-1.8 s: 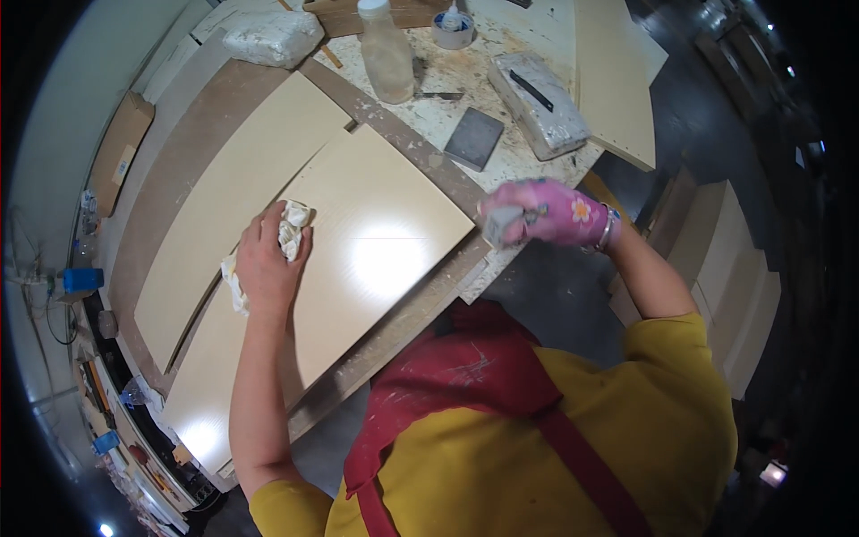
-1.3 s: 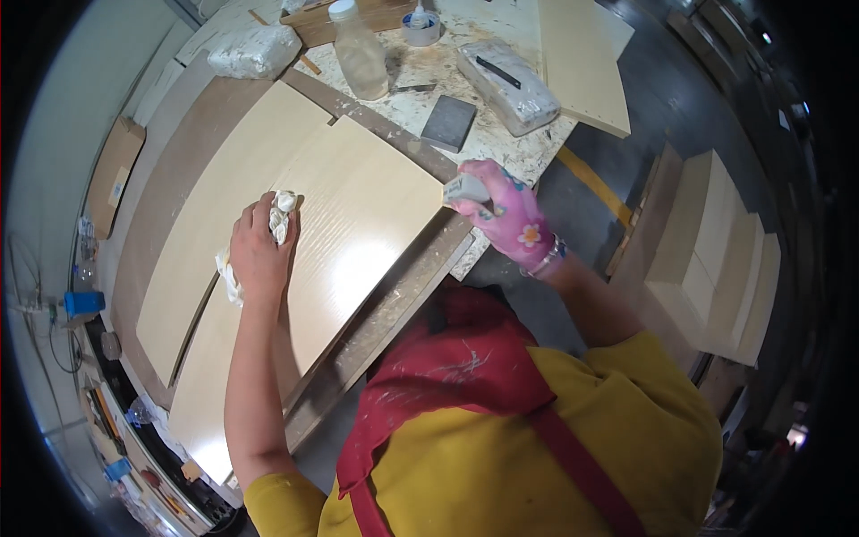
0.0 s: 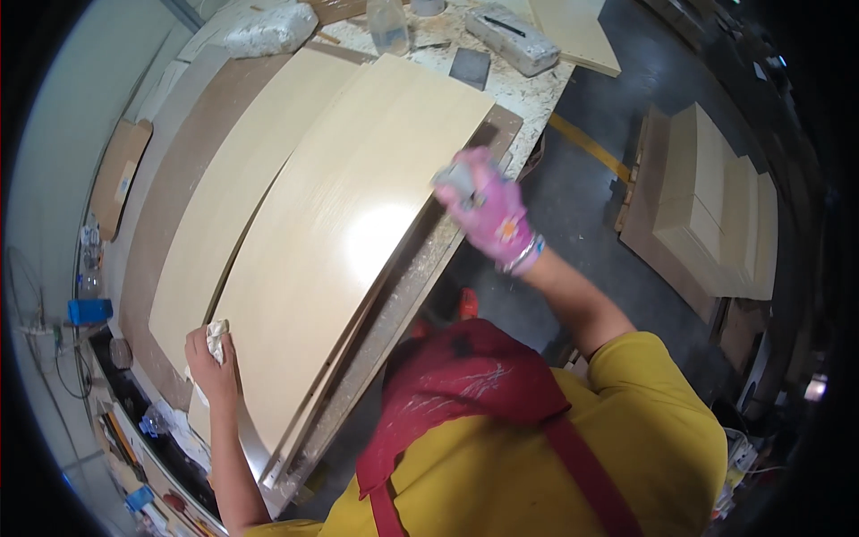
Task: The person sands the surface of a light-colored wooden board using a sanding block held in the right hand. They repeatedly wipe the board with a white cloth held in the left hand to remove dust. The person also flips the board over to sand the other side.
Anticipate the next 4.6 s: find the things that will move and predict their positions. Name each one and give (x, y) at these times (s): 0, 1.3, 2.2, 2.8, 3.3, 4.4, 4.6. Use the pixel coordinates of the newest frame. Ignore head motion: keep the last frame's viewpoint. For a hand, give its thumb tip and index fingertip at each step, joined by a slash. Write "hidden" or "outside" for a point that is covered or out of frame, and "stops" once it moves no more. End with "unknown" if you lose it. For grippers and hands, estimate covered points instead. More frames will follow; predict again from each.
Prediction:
gray sanding block: (454, 183) (290, 437) (185, 462) (249, 491) (160, 390) (175, 348) (206, 260)
white cloth: (215, 346) (202, 397) (257, 415) (257, 417) (257, 419) (248, 427) (245, 432)
light wooden board with drilled holes: (329, 248) (314, 290) (334, 246) stops
left hand: (220, 328)/(210, 322) (212, 385)/(199, 379) (290, 408)/(266, 390) (285, 408)/(279, 394) (279, 412)/(265, 399) (264, 416)/(249, 406) (257, 416)/(242, 407)
right hand: (440, 192)/(456, 164) (293, 445)/(286, 433) (195, 464)/(178, 459) (249, 486)/(250, 492) (168, 395)/(160, 391) (187, 357)/(183, 344) (212, 274)/(212, 262)

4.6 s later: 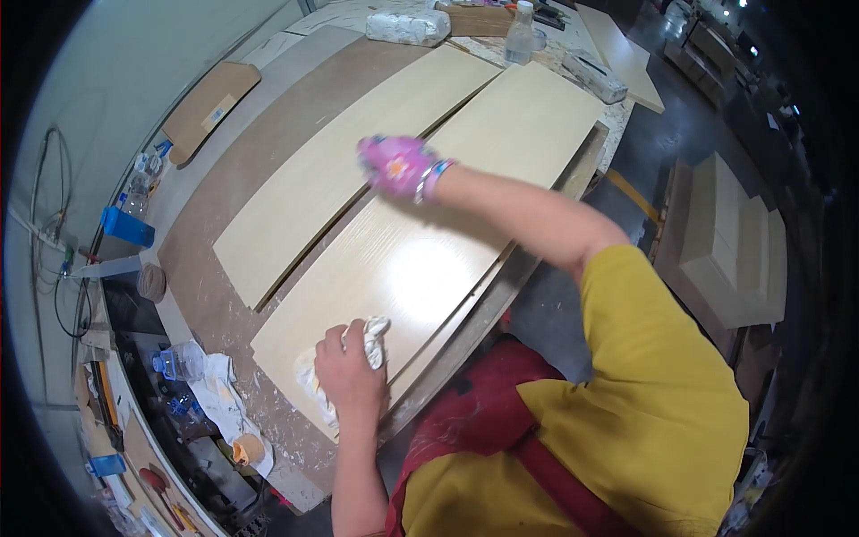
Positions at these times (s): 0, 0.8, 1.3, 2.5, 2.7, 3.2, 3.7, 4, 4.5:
gray sanding block: (368, 158) (463, 78) (525, 53) (554, 93) (556, 89) (562, 96) (629, 96) (595, 91) (552, 67)
white cloth: (349, 360) (406, 230) (398, 231) (348, 328) (276, 312) (428, 134) (551, 96) (546, 182) (301, 308)
light wooden board with drilled holes: (429, 235) (429, 235) (429, 235) (429, 235) (443, 235) (476, 180) (476, 180) (476, 180) (450, 213)
left hand: (373, 340)/(359, 324) (421, 216)/(410, 198) (413, 223)/(402, 205) (358, 308)/(332, 292) (298, 291)/(277, 288) (468, 118)/(451, 112) (587, 106)/(587, 94) (583, 193)/(586, 179) (325, 295)/(282, 274)
right hand: (370, 173)/(371, 163) (471, 90)/(470, 82) (528, 56)/(527, 51) (569, 86)/(557, 77) (571, 84)/(559, 75) (577, 87)/(564, 80) (641, 96)/(627, 88) (613, 82)/(597, 79) (562, 55)/(551, 56)

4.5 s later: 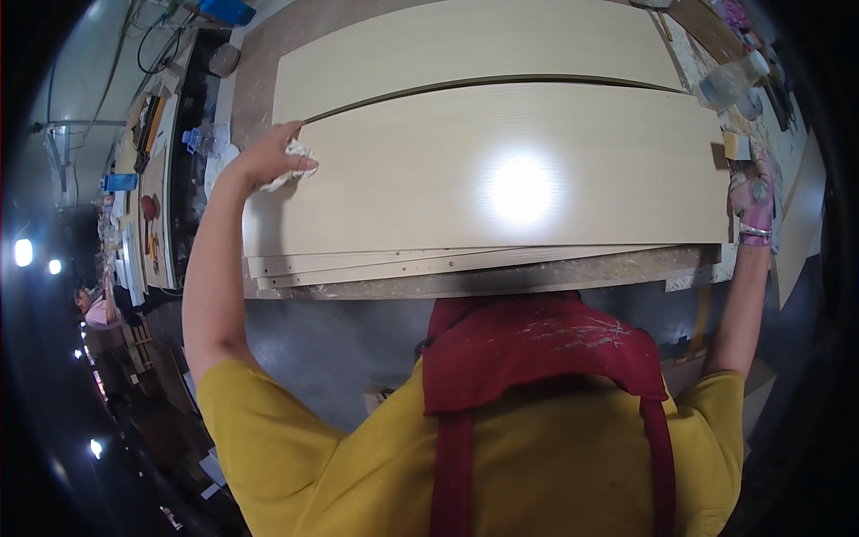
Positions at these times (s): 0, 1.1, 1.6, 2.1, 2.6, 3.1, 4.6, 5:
gray sanding block: (737, 145) (775, 222) (740, 178) (556, 124) (274, 135) (238, 184) (206, 216) (204, 215)
white cloth: (293, 164) (233, 384) (294, 305) (331, 215) (222, 328) (238, 332) (209, 273) (208, 275)
light wooden board with drilled holes: (510, 168) (491, 216) (492, 189) (269, 231) stops
small putty spatula: hidden hidden hidden hidden hidden (181, 273) (198, 237) (197, 242)
left hand: (314, 167)/(302, 123) (276, 333)/(257, 300) (285, 285)/(283, 274) (397, 221)/(375, 178) (206, 303)/(204, 292) (212, 308)/(212, 301) (192, 246)/(200, 246) (191, 249)/(199, 252)
right hand: (756, 149)/(746, 136) (773, 217)/(763, 182) (757, 175)/(730, 147) (573, 104)/(539, 93) (267, 121)/(267, 124) (227, 175)/(230, 179) (202, 218)/(208, 206) (200, 219)/(206, 206)

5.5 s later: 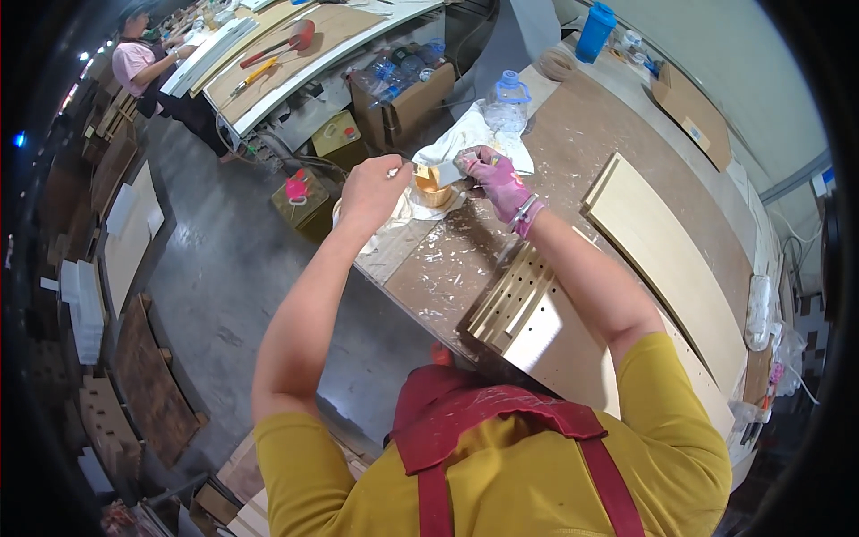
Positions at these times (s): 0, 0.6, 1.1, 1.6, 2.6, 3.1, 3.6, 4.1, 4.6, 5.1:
gray sanding block: (450, 170) (452, 163) (459, 152) (462, 144) (706, 475) (702, 475) (712, 491) (735, 421) (737, 411) (728, 430)
white cloth: (380, 219) (378, 210) (381, 205) (360, 210) hidden hidden (691, 420) (697, 423) stops
left hand: (410, 169)/(402, 177) (418, 172)/(408, 178) (421, 172)/(410, 178) (417, 173)/(409, 170) (673, 421)/(689, 403) (694, 421)/(705, 421) (690, 421)/(699, 419) (692, 427)/(701, 425) stops
right hand: (458, 158)/(460, 161) (465, 148)/(460, 153) (474, 139)/(466, 145) (491, 135)/(478, 141) (706, 481)/(710, 472) (702, 481)/(704, 474) (713, 494)/(717, 488) (737, 422)/(742, 416) (738, 414)/(745, 405) (729, 431)/(736, 424)

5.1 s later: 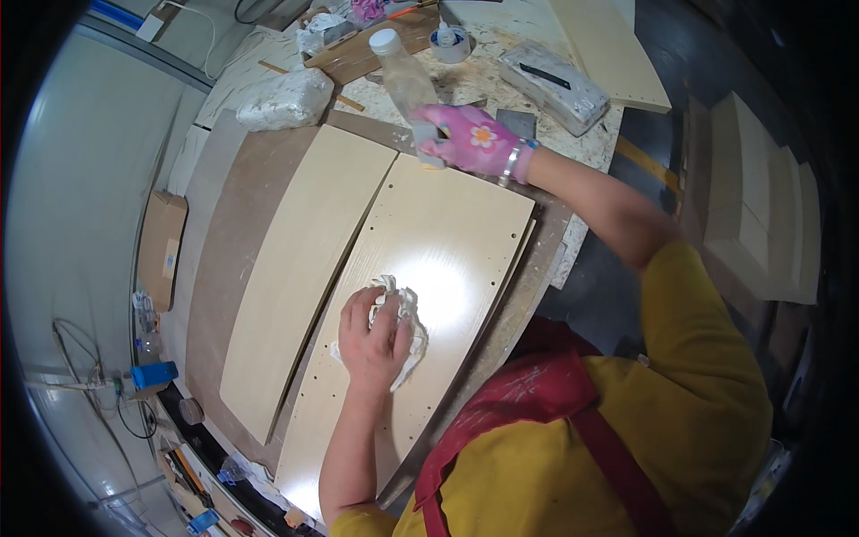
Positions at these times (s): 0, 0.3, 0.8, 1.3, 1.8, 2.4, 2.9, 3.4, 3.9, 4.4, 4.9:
gray sanding block: (428, 144) (444, 139) (563, 201) (528, 257) (495, 323) (471, 368) (403, 471) (394, 484) outside (289, 518) outside
white cloth: (392, 326) (389, 324) (391, 326) (389, 325) (304, 459) (311, 455) (315, 448) (299, 481) (303, 472) (325, 485) (385, 481)
light wooden board with drilled holes: (387, 336) (387, 336) (387, 336) (387, 336) (371, 356) (378, 358) (365, 351) (374, 343) (379, 332) (386, 340) (386, 340)
left hand: (400, 319)/(397, 300) (398, 319)/(394, 300) (394, 315)/(390, 296) (388, 312)/(387, 292) (297, 445)/(286, 433) (303, 446)/(288, 435) (302, 438)/(291, 427) (308, 472)/(291, 456) (310, 464)/(289, 447) (317, 483)/(295, 470) (364, 470)/(349, 459)
right hand: (426, 149)/(420, 118) (440, 145)/(435, 117) (558, 201)/(550, 166) (528, 259)/(532, 223) (499, 323)/(499, 291) (469, 382)/(469, 346) (405, 475)/(403, 454) (390, 490)/(391, 474) outside/(346, 534) (286, 528)/(269, 506) outside

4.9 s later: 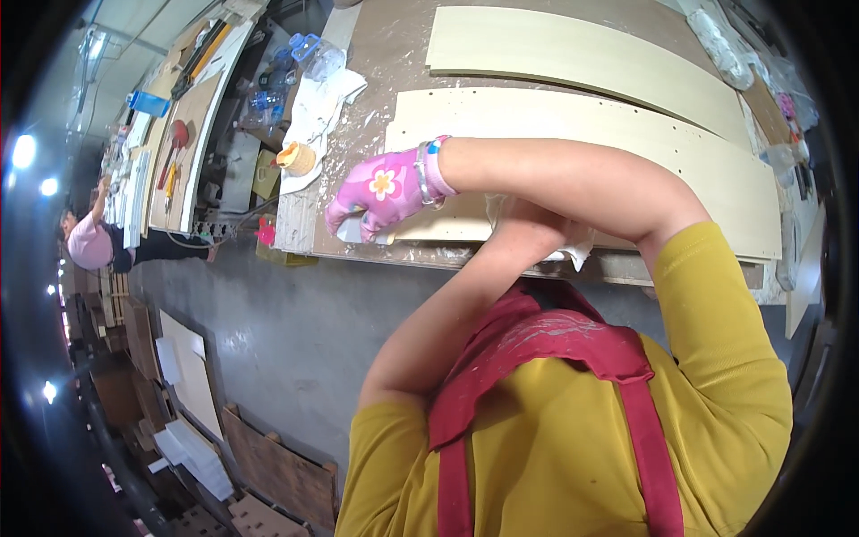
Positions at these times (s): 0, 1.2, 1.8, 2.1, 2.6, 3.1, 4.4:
gray sanding block: (353, 230) (394, 65) (485, 70) (623, 85) (710, 114) (758, 138) (772, 224)
white cloth: (564, 244) (492, 211) (486, 213) (496, 215) (646, 188) (644, 172) (752, 174)
left hand: (580, 211)/(577, 185) (535, 215)/(536, 182) (518, 211)/(524, 180) (516, 206)/(520, 179) (649, 176)/(656, 157) (653, 153)/(655, 135) (764, 188)/(764, 172)
right hand: (369, 233)/(336, 230) (394, 79)/(394, 53) (481, 79)/(492, 61) (622, 94)/(630, 82) (706, 120)/(712, 110) (759, 137)/(758, 137) (778, 225)/(776, 213)

